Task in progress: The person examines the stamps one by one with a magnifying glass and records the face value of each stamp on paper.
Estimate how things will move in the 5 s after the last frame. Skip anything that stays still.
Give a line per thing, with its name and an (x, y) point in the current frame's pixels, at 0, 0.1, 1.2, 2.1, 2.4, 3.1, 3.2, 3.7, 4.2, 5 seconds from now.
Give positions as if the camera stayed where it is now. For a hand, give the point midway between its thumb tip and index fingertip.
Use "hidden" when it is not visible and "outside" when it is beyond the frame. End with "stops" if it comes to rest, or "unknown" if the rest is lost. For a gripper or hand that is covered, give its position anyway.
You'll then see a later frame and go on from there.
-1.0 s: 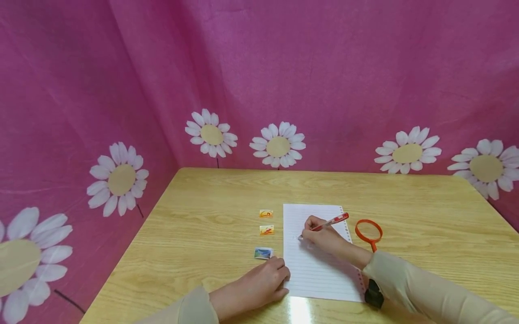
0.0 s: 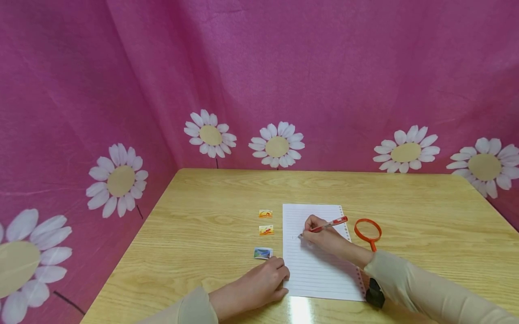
red and clear pen: (324, 227) (324, 227) (327, 226) (328, 226) (328, 225) (328, 227) (329, 227) (335, 227) (340, 227) (354, 227)
right hand: (306, 231) (307, 231) (307, 231) (307, 230) (308, 229) (306, 230) (307, 230) (313, 230) (318, 229) (329, 227)

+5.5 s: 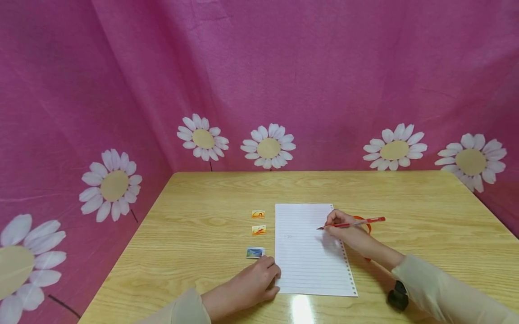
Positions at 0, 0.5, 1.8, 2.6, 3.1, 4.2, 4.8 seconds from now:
red and clear pen: (351, 224) (361, 224) (397, 227) (416, 230) (422, 229) (422, 233) (415, 241)
right hand: (326, 224) (335, 223) (365, 223) (381, 221) (386, 219) (392, 215) (395, 213)

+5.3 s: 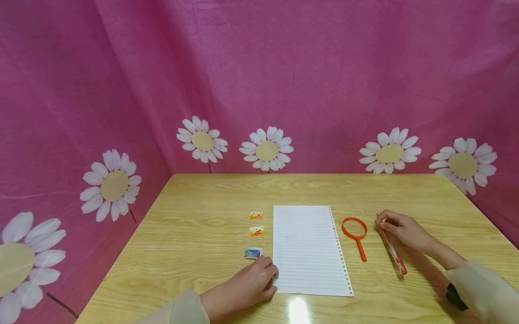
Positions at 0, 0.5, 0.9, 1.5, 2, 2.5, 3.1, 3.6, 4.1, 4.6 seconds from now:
orange magnifying glass: (357, 234) (357, 234) (357, 234) (357, 234) (357, 234) (357, 233) (356, 232) (354, 231) (356, 227) (349, 226)
left hand: (278, 278) (278, 277) (277, 275) (258, 240) (252, 230) (253, 228) stops
right hand: (376, 221) (373, 223) (375, 224) (370, 230) (362, 241) (359, 248) (359, 247) (361, 246) (367, 241) (363, 238)

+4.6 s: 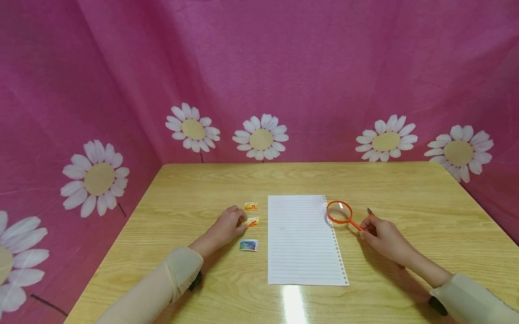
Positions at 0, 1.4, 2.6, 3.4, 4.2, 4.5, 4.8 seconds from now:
orange magnifying glass: (345, 217) (330, 216) (313, 218) hidden (290, 218) (286, 218) (281, 218)
right hand: (358, 229) (347, 226) (331, 223) unknown

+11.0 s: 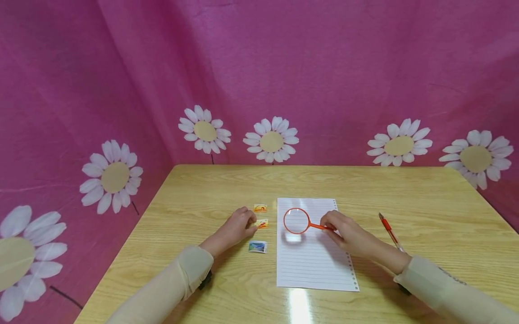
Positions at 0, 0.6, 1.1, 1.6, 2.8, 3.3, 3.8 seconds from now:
orange magnifying glass: (303, 222) (309, 222) (315, 223) (322, 223) (344, 223) (352, 224) (361, 224)
right hand: (324, 226) (329, 226) (335, 227) (342, 228) (363, 231) (370, 232) (379, 234)

